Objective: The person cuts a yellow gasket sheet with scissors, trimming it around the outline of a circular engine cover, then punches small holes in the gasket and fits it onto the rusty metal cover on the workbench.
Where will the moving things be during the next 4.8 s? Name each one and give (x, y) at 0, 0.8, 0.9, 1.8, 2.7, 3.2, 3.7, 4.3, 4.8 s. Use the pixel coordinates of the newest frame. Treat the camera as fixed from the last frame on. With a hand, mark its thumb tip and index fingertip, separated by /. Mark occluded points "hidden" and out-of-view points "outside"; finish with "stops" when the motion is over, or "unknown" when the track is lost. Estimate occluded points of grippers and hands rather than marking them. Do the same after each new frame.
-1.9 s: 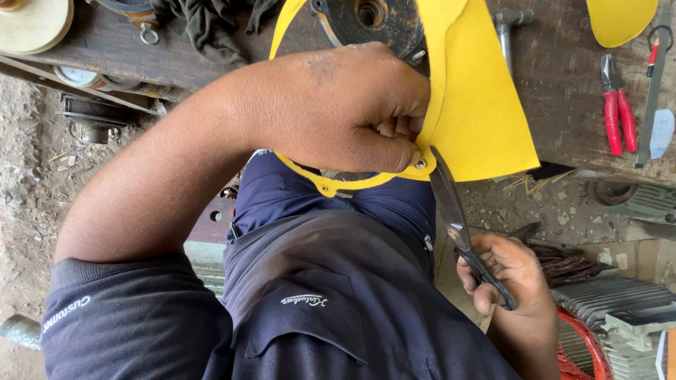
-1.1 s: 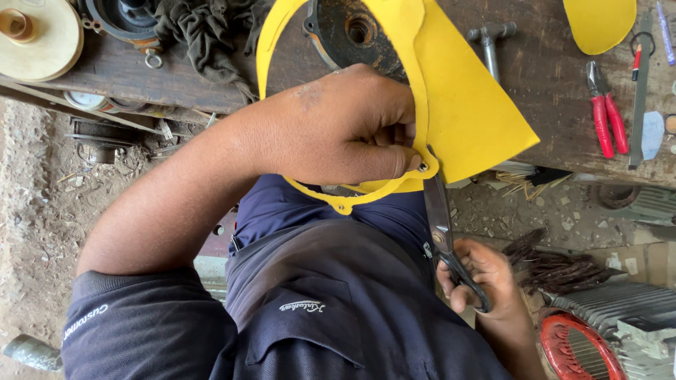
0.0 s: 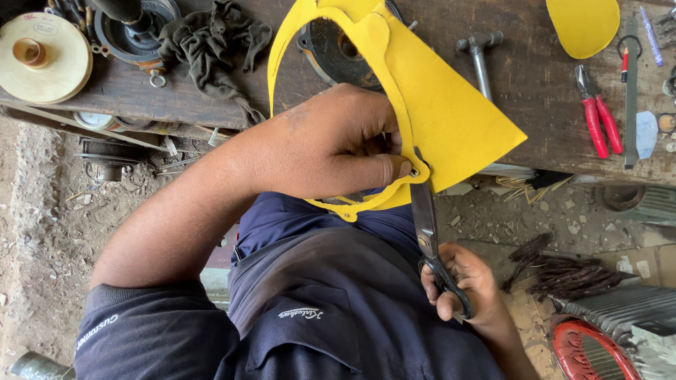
yellow gasket sheet: (423, 100) (416, 101) (416, 99) (415, 100) (421, 146) (381, 84) (340, 24) (346, 33) (355, 41)
large black-handled scissors: (427, 241) (422, 239) (420, 240) (417, 236) (456, 65) (450, 61) (433, 212) (432, 202) (437, 213)
left hand: (402, 173)/(407, 152) (400, 178)/(401, 156) (399, 177)/(400, 158) (399, 181)/(403, 167) (398, 203)/(393, 187) (392, 122)/(397, 122) (357, 69)/(356, 67) (371, 87)/(374, 85) (374, 91)/(374, 86)
right hand: (447, 314)/(430, 270) (439, 314)/(424, 265) (436, 312)/(421, 268) (438, 311)/(419, 266) (436, 160)/(468, 102) (428, 144)/(456, 106) (456, 290)/(445, 233) (452, 277)/(437, 230) (454, 287)/(442, 242)

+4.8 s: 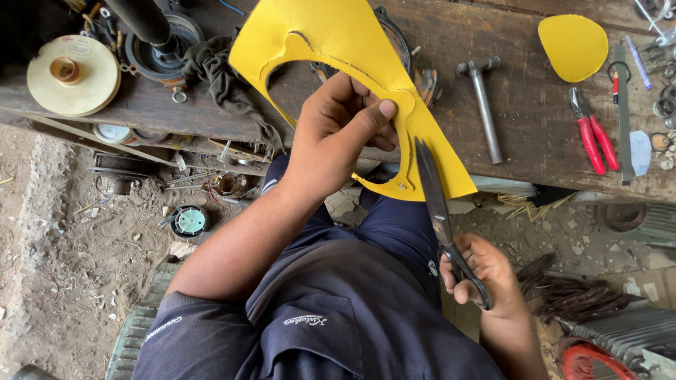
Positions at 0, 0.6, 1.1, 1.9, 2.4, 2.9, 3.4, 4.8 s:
yellow gasket sheet: (368, 63) (373, 73) (372, 75) (375, 82) (380, 84) (388, 93) (390, 95) (393, 65)
large black-handled scissors: (441, 226) (438, 232) (439, 236) (433, 234) (427, 234) (419, 231) (422, 230) (457, 236)
left hand: (384, 107)/(384, 103) (400, 122)/(397, 120) (405, 128)/(403, 123) (405, 128)/(406, 125) (407, 130)/(408, 127) (405, 133)/(410, 127) (415, 140)/(419, 129) (411, 140)/(412, 124)
right hand: (460, 298)/(446, 254) (451, 301)/(443, 259) (442, 297)/(441, 261) (441, 303)/(434, 265) (439, 303)/(427, 263) (435, 301)/(420, 259) (431, 299)/(414, 255) (473, 308)/(466, 259)

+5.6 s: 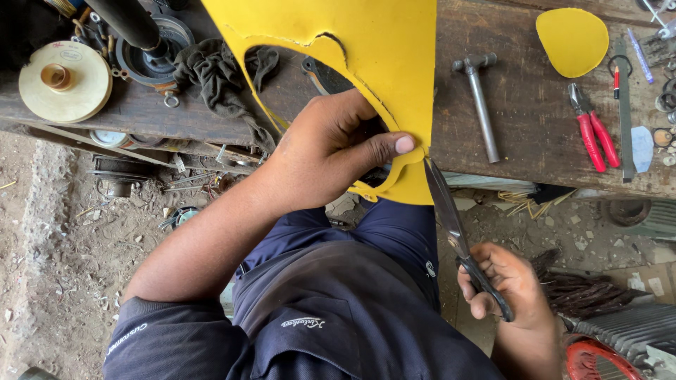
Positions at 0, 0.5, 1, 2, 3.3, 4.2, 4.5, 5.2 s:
yellow gasket sheet: (378, 69) (384, 69) (387, 68) (416, 79) (445, 97) (449, 94) (448, 98) (425, 79)
large black-handled scissors: (457, 241) (456, 243) (456, 243) (455, 246) (460, 254) (456, 253) (452, 251) (437, 249)
left hand: (411, 144)/(415, 124) (413, 158)/(420, 137) (417, 160)/(418, 140) (409, 174)/(414, 141) (406, 187)/(404, 159) (414, 187)/(423, 156) (408, 191)/(414, 161) (411, 188)/(425, 157)
right hand: (477, 313)/(464, 261) (474, 315)/(460, 262) (464, 311)/(461, 259) (460, 304)/(463, 269) (483, 282)/(468, 274) (474, 285)/(460, 269) (455, 308)/(459, 273) (443, 314)/(442, 270)

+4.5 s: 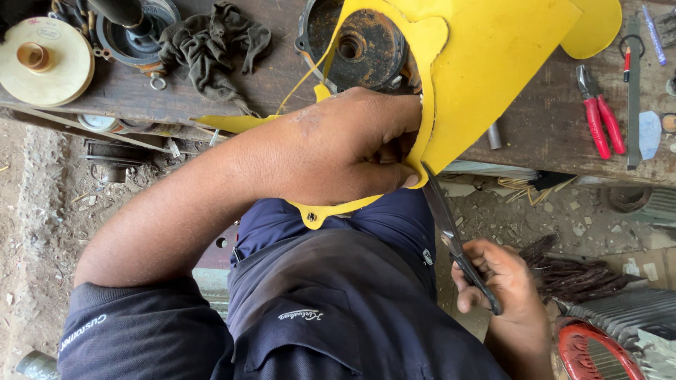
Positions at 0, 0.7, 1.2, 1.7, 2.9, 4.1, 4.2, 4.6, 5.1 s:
yellow gasket sheet: (449, 79) (424, 58) (394, 47) (437, 111) (389, 61) (394, 68) (395, 68) stops
large black-handled scissors: (450, 239) (434, 237) (527, 255) (559, 99) (454, 239) (432, 239) (432, 239) (430, 240) (435, 236)
left hand: (404, 180)/(411, 147) (408, 176)/(423, 143) (389, 152)/(406, 120) (413, 187)/(438, 140) (376, 132)/(389, 68) (400, 148)/(398, 107) (400, 148)/(398, 107) (406, 153)/(405, 109) (410, 165)/(413, 124)
right hand: (451, 296)/(456, 261) (439, 302)/(439, 258) (516, 299)/(498, 245) (453, 169)/(506, 128) (501, 273)/(465, 251) (446, 312)/(435, 252) (447, 313)/(435, 251) (440, 312)/(432, 254) (447, 307)/(436, 250)

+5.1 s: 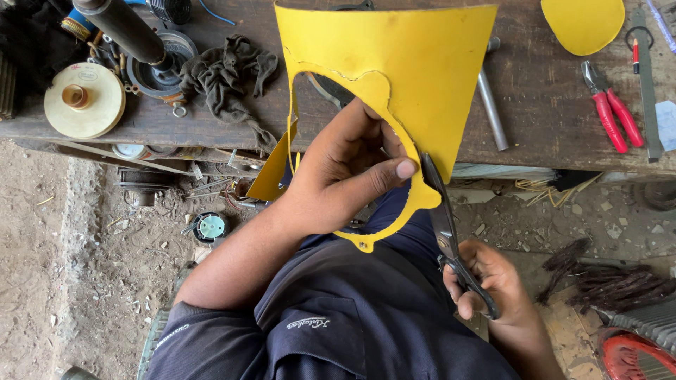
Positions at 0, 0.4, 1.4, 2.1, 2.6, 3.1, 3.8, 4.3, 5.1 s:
yellow gasket sheet: (391, 82) (398, 96) (408, 104) (405, 100) (406, 106) (406, 109) (419, 105) (425, 107) (433, 116)
left hand: (408, 170)/(408, 132) (407, 185)/(417, 142) (414, 195)/(427, 159) (393, 133)/(402, 124) (399, 140)/(406, 131) (406, 145)/(413, 133) (412, 143)/(421, 129) (413, 145)/(423, 131) (420, 152)/(429, 138)
right hand: (464, 312)/(451, 255) (468, 314)/(456, 262) (464, 314)/(455, 263) (462, 309)/(454, 265) (447, 305)/(455, 269) (459, 310)/(457, 270) (468, 311)/(450, 263) (467, 312)/(447, 264) (472, 309)/(436, 253)

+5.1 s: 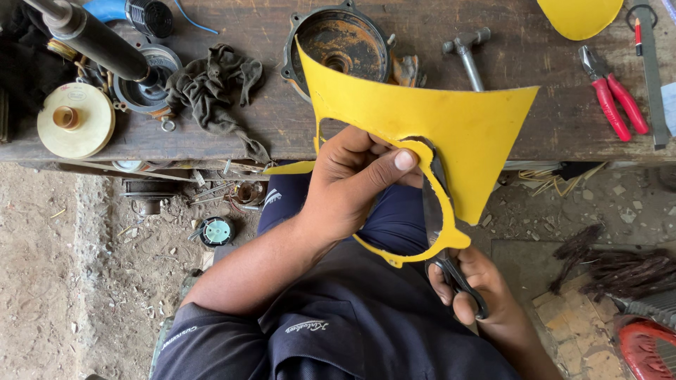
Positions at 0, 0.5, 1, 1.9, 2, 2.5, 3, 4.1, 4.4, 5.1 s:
yellow gasket sheet: (414, 121) (391, 98) (397, 123) (357, 125) (349, 114) (349, 109) (358, 111) (367, 107) (369, 104) (374, 105)
large black-handled scissors: (436, 241) (489, 259) (555, 68) (475, 141) (469, 186) (435, 225) (432, 223) (425, 218) stops
left hand: (403, 158)/(412, 143) (386, 160)/(390, 152) (390, 222)/(401, 208) (357, 149)/(355, 143) (345, 143)/(348, 125) (342, 147)/(345, 112) (352, 158)/(354, 118) (370, 156)/(366, 114) stops
right hand: (470, 313)/(434, 254) (526, 319)/(492, 256) (499, 159)/(517, 113) (466, 213)/(464, 168) (506, 264)/(470, 206) (481, 294)/(451, 247) (468, 297)/(448, 251) (438, 290)/(434, 248) stops

